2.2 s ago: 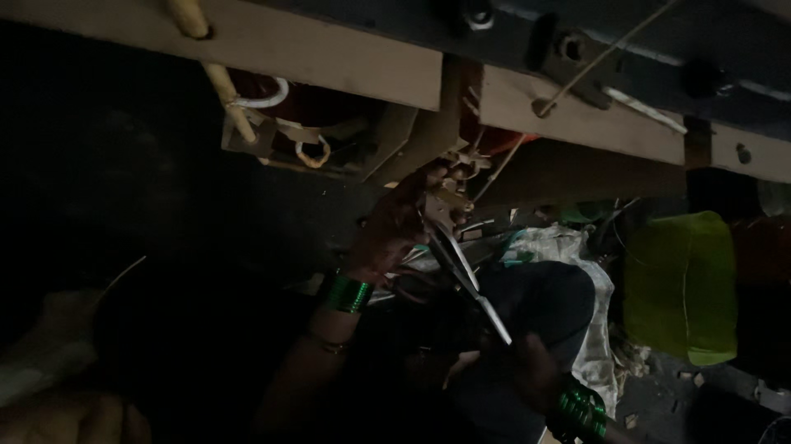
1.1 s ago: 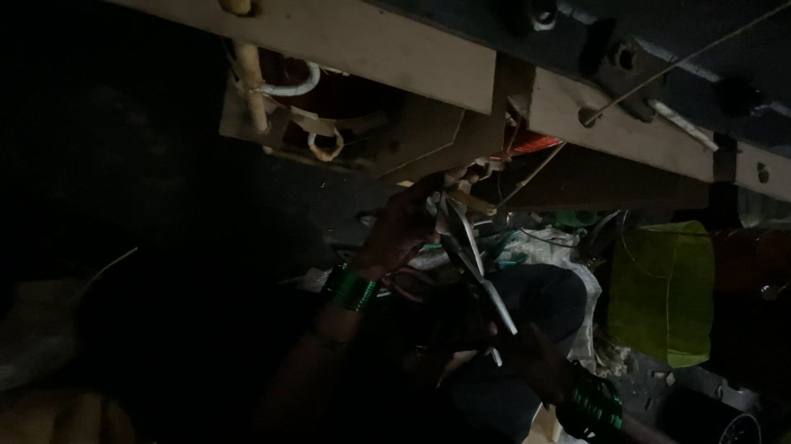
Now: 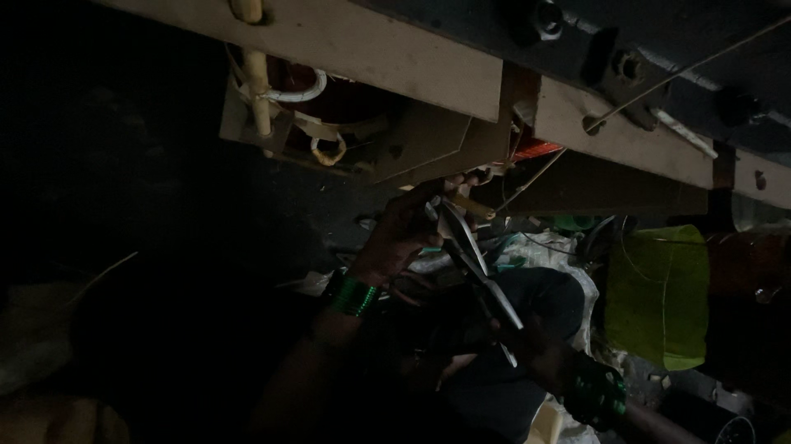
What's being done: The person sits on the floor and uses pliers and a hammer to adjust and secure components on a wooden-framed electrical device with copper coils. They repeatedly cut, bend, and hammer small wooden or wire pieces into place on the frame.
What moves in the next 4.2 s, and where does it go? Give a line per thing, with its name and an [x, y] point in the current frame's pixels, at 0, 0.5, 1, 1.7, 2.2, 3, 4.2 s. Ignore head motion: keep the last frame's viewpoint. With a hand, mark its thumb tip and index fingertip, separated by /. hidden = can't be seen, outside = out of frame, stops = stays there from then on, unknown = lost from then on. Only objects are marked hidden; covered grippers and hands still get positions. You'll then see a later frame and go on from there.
large metal snips: [478, 277] [483, 272] [485, 273] [489, 269] [488, 262] [476, 275] [474, 267]
left hand: [443, 244]/[454, 183] [447, 243]/[454, 188] [447, 243]/[454, 183] [446, 235]/[454, 177] [444, 233]/[450, 172] [438, 244]/[445, 188] [441, 247]/[438, 189]
right hand: [504, 332]/[501, 341] [510, 328]/[507, 336] [507, 323]/[507, 337] [515, 325]/[510, 323] [531, 329]/[528, 322] [511, 334]/[516, 339] [517, 328]/[509, 314]

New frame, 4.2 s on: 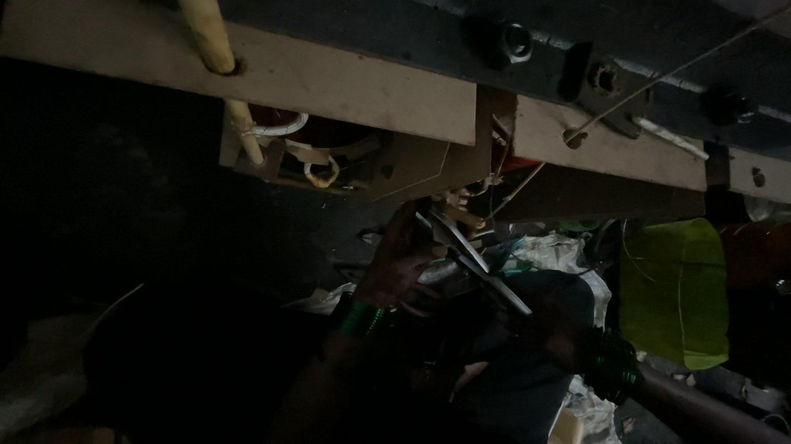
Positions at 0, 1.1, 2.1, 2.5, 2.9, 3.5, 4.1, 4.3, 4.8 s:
large metal snips: [478, 268] [484, 259] [486, 259] [486, 250] [459, 293] [595, 365] [577, 395] [572, 398] [600, 388]
left hand: [441, 253]/[435, 195] [450, 250]/[448, 184] [450, 239]/[452, 186] [449, 237]/[451, 187] [407, 213]/[429, 187] [424, 216]/[437, 170] [434, 220]/[431, 183] [438, 213]/[432, 178] [442, 246]/[439, 182]
right hand: [525, 326]/[516, 313] [514, 308]/[526, 312] [518, 309]/[515, 313] [515, 310]/[511, 310] [515, 338]/[512, 333] [562, 385]/[555, 405] [556, 399]/[557, 418] [557, 400]/[558, 419] [573, 411]/[555, 410]

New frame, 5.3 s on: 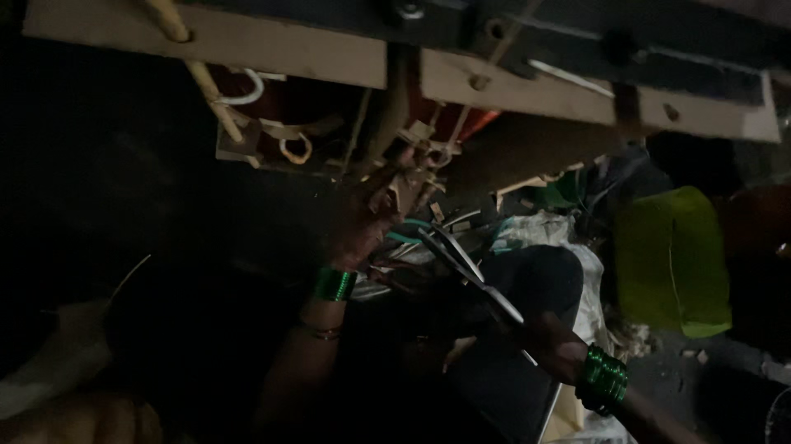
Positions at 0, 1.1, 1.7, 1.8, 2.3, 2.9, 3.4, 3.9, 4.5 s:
large metal snips: [477, 284] [474, 257] [474, 251] [474, 253] [471, 244] [472, 249] [448, 259] [423, 270] [357, 301]
left hand: [407, 211]/[402, 160] [420, 223]/[416, 175] [421, 224]/[413, 178] [407, 208]/[410, 175] [420, 214]/[410, 172] [366, 203]/[400, 172] [405, 190]/[384, 157] [386, 194]/[395, 208] [385, 205]/[392, 208]
right hand: [522, 341]/[519, 341] [541, 313]/[532, 297] [538, 305]/[530, 291] [535, 305]/[528, 292] [536, 299]/[530, 287] [540, 304]/[535, 293] [494, 306]/[494, 294] [464, 293]/[467, 284] [412, 235]/[402, 224]

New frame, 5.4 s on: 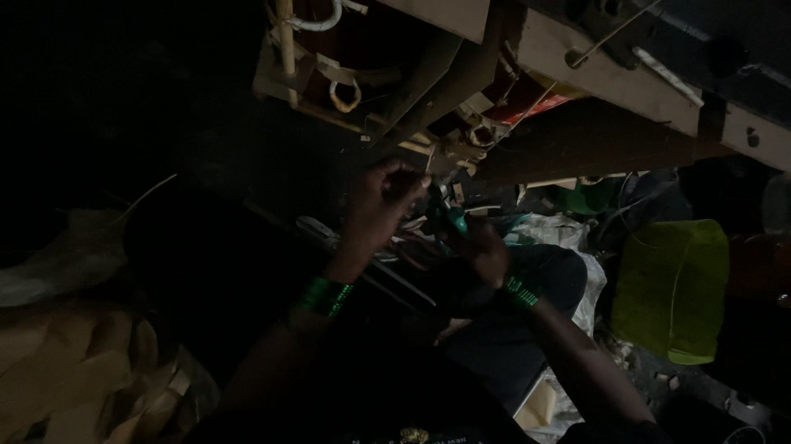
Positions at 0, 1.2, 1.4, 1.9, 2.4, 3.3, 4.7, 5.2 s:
teal-handled pliers: [450, 216] [443, 225] [431, 228] hidden hidden [437, 217] stops
lime green plastic tub: [670, 290] [670, 290] [670, 290] [670, 290] [670, 290] [584, 272] hidden [664, 289]
left hand: [427, 180]/[423, 184] [404, 177]/[396, 169] [418, 158]/[415, 139] [429, 155]/[428, 126] [415, 142]/[391, 132] [517, 302]/[529, 297] [511, 364]/[526, 351] [379, 304]/[392, 282]
right hand: [467, 231]/[446, 225] [447, 241]/[447, 213] [439, 238]/[445, 209] [440, 156]/[452, 127] [431, 185]/[442, 166] [529, 320]/[532, 313] unknown

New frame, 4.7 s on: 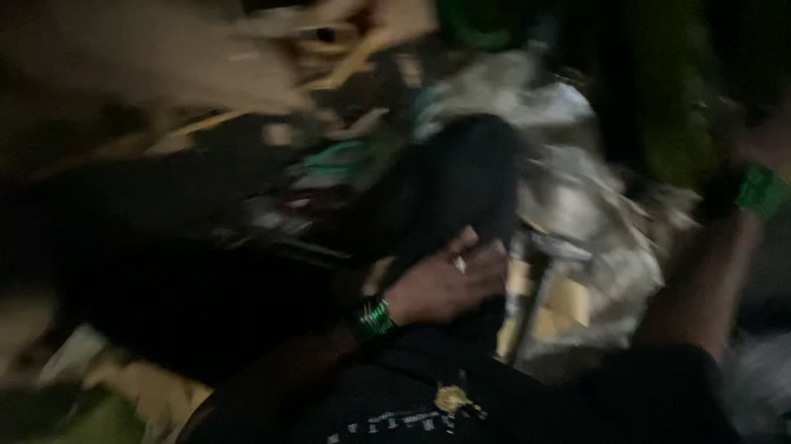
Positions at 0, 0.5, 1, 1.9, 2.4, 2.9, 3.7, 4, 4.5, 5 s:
large metal snips: [278, 237] [278, 237] [268, 224] [200, 209] stops
green-handled screwdriver: hidden hidden hidden [357, 209] [261, 164] [255, 151] [238, 147] [230, 153] [221, 191] [256, 162]
metal hammer: [539, 284] [539, 284] [539, 284] [539, 284] [539, 284] [539, 284] [539, 284] [557, 280] [588, 273] [619, 266]
left hand: [473, 282]/[493, 260] [337, 264]/[341, 237] [295, 208]/[292, 178] [324, 250]/[318, 228] [216, 177]/[232, 133] [199, 135]/[231, 100] [197, 134]/[218, 124] [205, 141]/[220, 135] [167, 135]/[177, 136] [208, 106]/[202, 115]

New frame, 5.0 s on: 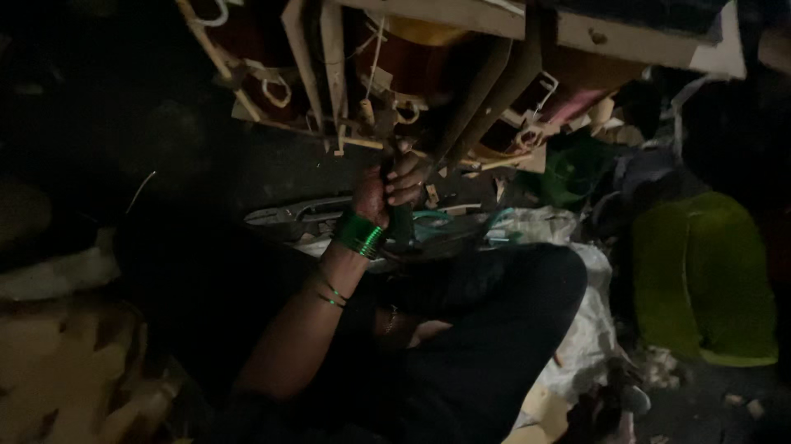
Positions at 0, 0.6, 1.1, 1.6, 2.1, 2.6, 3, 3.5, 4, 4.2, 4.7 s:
green-handled screwdriver: [397, 197] [397, 183] [398, 194] [394, 192] [391, 192] [392, 190] [392, 191] [391, 193] [394, 193] [394, 196] [397, 175]
metal hammer: [618, 407] [461, 327] [457, 291] [457, 351] [450, 291] [458, 303] [460, 316] [630, 379] [547, 378] stops
left hand: [387, 146]/[395, 149] [387, 143]/[394, 151] [387, 144]/[393, 155] [386, 146]/[391, 158] [381, 143]/[387, 156] [383, 140]/[389, 157] [378, 138]/[387, 155] [379, 138]/[388, 157] [388, 194]/[403, 202] [390, 211]/[397, 219] [387, 172]/[407, 172]
right hand: [588, 382]/[595, 385] [455, 322]/[452, 308] [444, 315]/[438, 296] [448, 350]/[434, 326] [445, 332]/[434, 312] [445, 331]/[437, 308] [452, 313]/[450, 301] [615, 370]/[625, 368] [440, 240]/[445, 231] [395, 200]/[393, 184] [402, 192]/[407, 170]

